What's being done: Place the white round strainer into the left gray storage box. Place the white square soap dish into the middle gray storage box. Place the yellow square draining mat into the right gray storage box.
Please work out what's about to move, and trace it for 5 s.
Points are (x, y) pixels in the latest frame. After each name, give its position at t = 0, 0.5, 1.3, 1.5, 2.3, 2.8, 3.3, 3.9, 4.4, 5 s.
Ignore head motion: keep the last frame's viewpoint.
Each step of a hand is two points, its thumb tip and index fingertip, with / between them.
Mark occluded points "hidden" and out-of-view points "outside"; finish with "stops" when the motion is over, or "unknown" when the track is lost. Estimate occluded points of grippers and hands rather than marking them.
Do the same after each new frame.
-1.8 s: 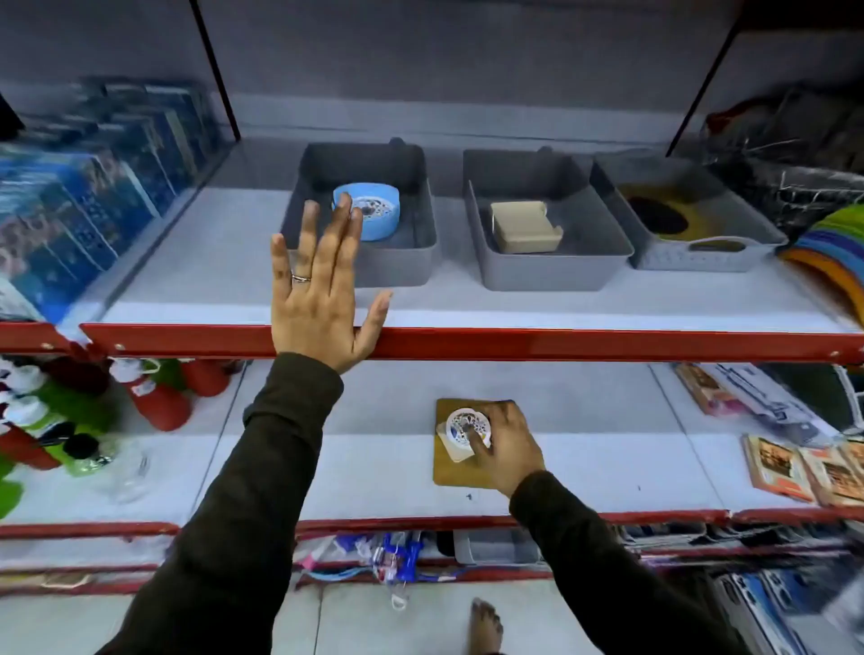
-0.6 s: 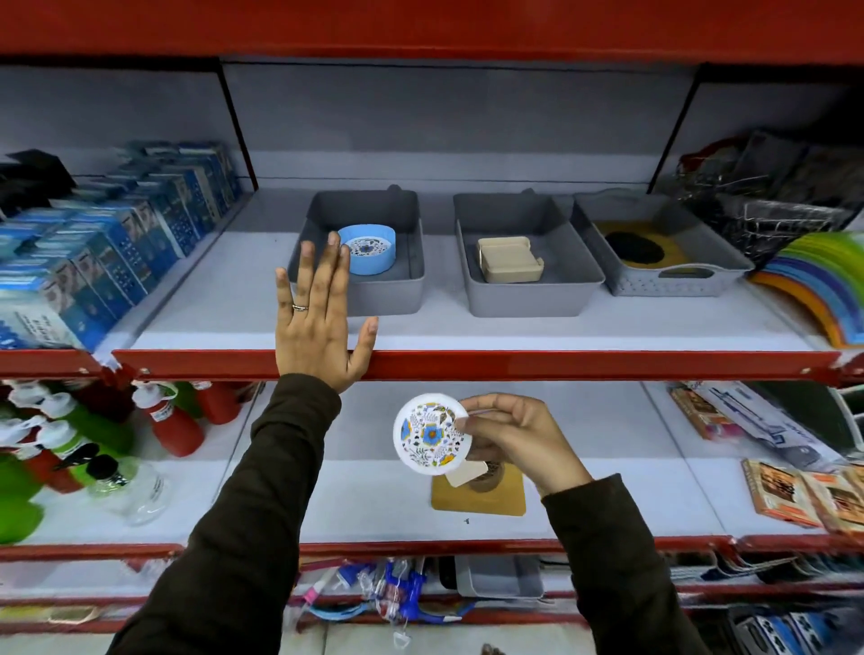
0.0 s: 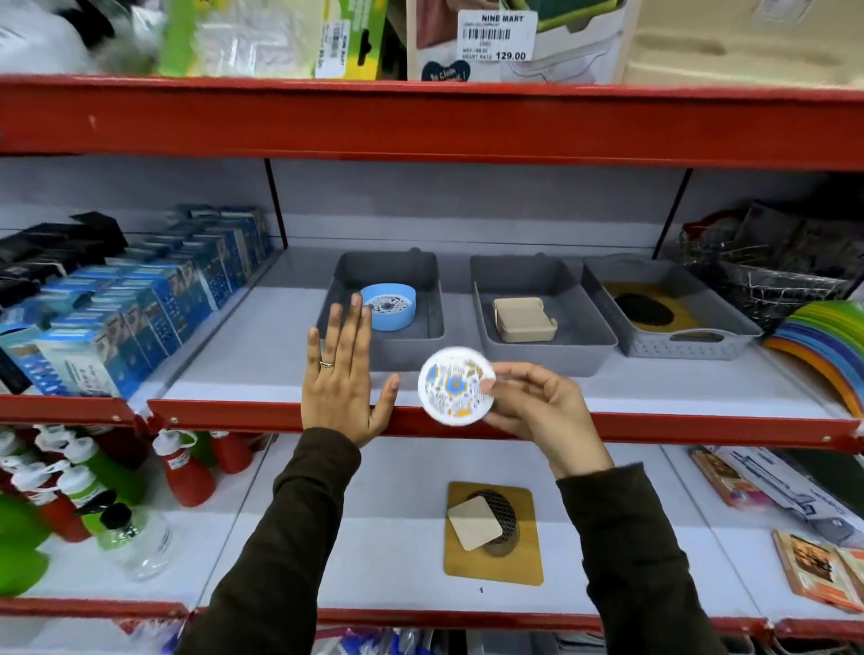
white round patterned strainer: (456, 386) (397, 296) (391, 299) stops
off-white square soap dish: (474, 523) (474, 523) (474, 523) (473, 520) (470, 516) (504, 414) (541, 287) (525, 316) stops
left hand: (394, 364)/(360, 301) (394, 366)/(363, 304) (395, 367)/(365, 306) (395, 366)/(364, 304) (396, 366)/(366, 303) (395, 362)/(359, 309) (395, 364)/(358, 306) (394, 367)/(362, 311) (479, 514)/(493, 480) (469, 503)/(442, 512)
right hand: (485, 392)/(486, 374) (408, 284)/(413, 281) (465, 495)/(467, 489) (474, 521)/(483, 507) (492, 520)/(487, 510) (535, 430)/(534, 415) (557, 278)/(566, 275) (552, 293)/(557, 299) (517, 478)/(524, 480) (515, 517)/(536, 520)

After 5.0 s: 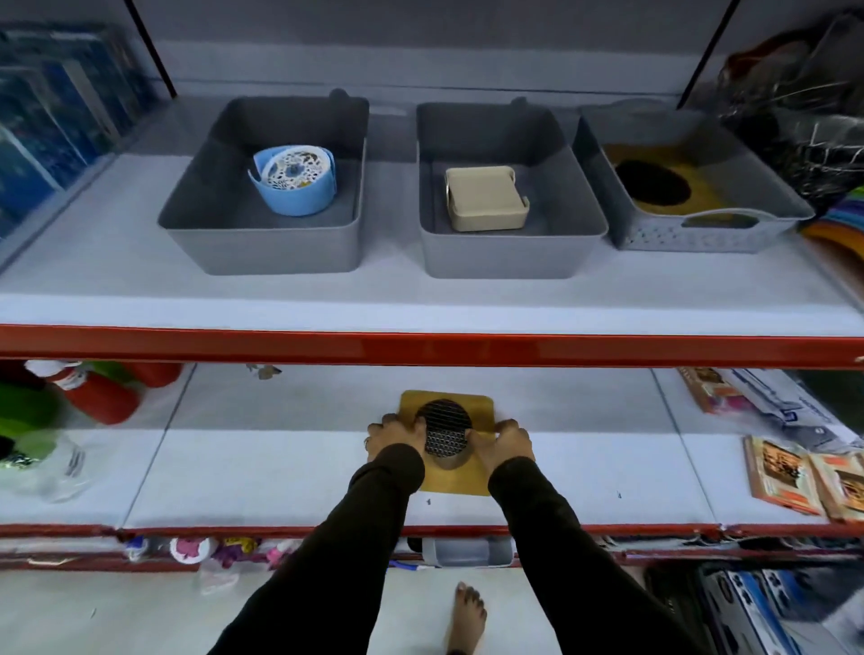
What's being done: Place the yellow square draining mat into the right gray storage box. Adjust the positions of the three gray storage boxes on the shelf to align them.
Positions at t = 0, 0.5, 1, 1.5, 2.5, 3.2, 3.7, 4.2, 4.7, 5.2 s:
yellow square draining mat with black mesh: (445, 440) (469, 476) (610, 493) (755, 220) (679, 171) (665, 194) stops
left hand: (419, 416)/(392, 423) (453, 484)/(410, 448) (509, 498)/(505, 446) (632, 232)/(649, 194) (641, 137)/(630, 146) (574, 127)/(552, 65) (348, 135)/(337, 112) (277, 182)/(285, 173) (234, 103)/(286, 155) (358, 86)/(365, 74)
right hand: (469, 429)/(494, 429) (483, 495)/(525, 470) (694, 512)/(711, 475) outside (791, 161)/(764, 151) (630, 129)/(645, 78) (407, 134)/(417, 84) (309, 170)/(315, 183) (287, 104)/(264, 120) (445, 79)/(428, 40)

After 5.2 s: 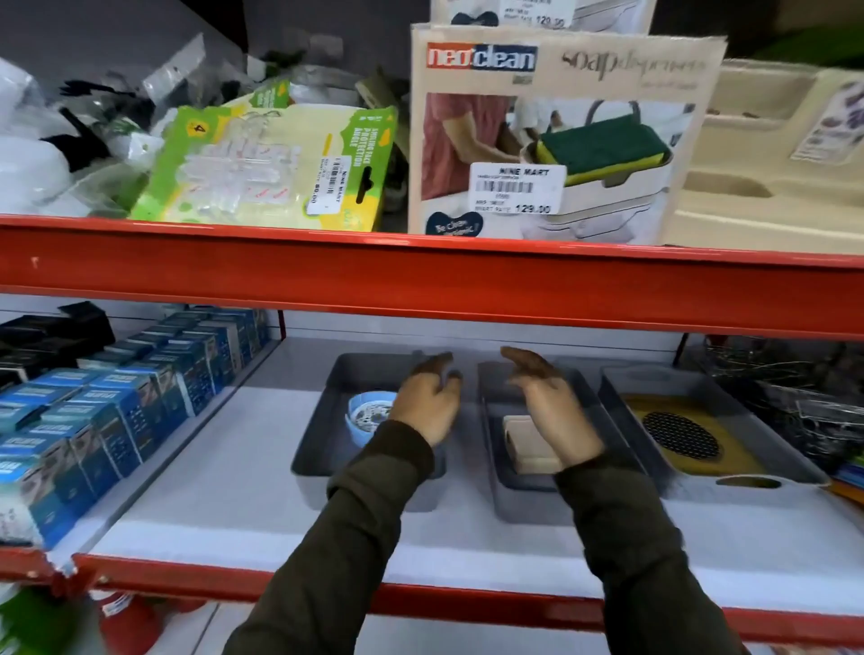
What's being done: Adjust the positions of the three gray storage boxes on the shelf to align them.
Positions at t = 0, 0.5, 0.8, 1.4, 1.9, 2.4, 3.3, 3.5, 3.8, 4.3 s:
gray perforated storage box with handles: (702, 435) (702, 435) (702, 435) (702, 435) (701, 432) (703, 434) (781, 507) (783, 513) (781, 520) (781, 520)
plain gray storage box: (553, 440) (553, 440) (553, 440) (553, 440) (553, 440) (553, 440) (607, 492) (617, 501) (616, 499) (618, 511)
plain gray storage box: (371, 429) (371, 429) (371, 429) (371, 429) (371, 429) (371, 429) (371, 429) (371, 429) (371, 429) (381, 447)
left hand: (453, 377)/(453, 362) (561, 449)/(545, 444) (542, 439)/(522, 432) (611, 420)/(602, 406) (746, 457)/(710, 479) (744, 452)/(712, 476) (746, 531)/(698, 568) (778, 553)/(720, 587) (685, 537)/(626, 521) (437, 545)/(421, 521)
right hand: (515, 377)/(500, 349) (552, 445)/(549, 450) (572, 439)/(551, 440) (674, 400)/(643, 393) (759, 465)/(755, 479) (754, 464)/(738, 466) (847, 548)/(794, 573) (852, 556)/(828, 603) (819, 561)/(756, 552) (580, 584)/(575, 598)

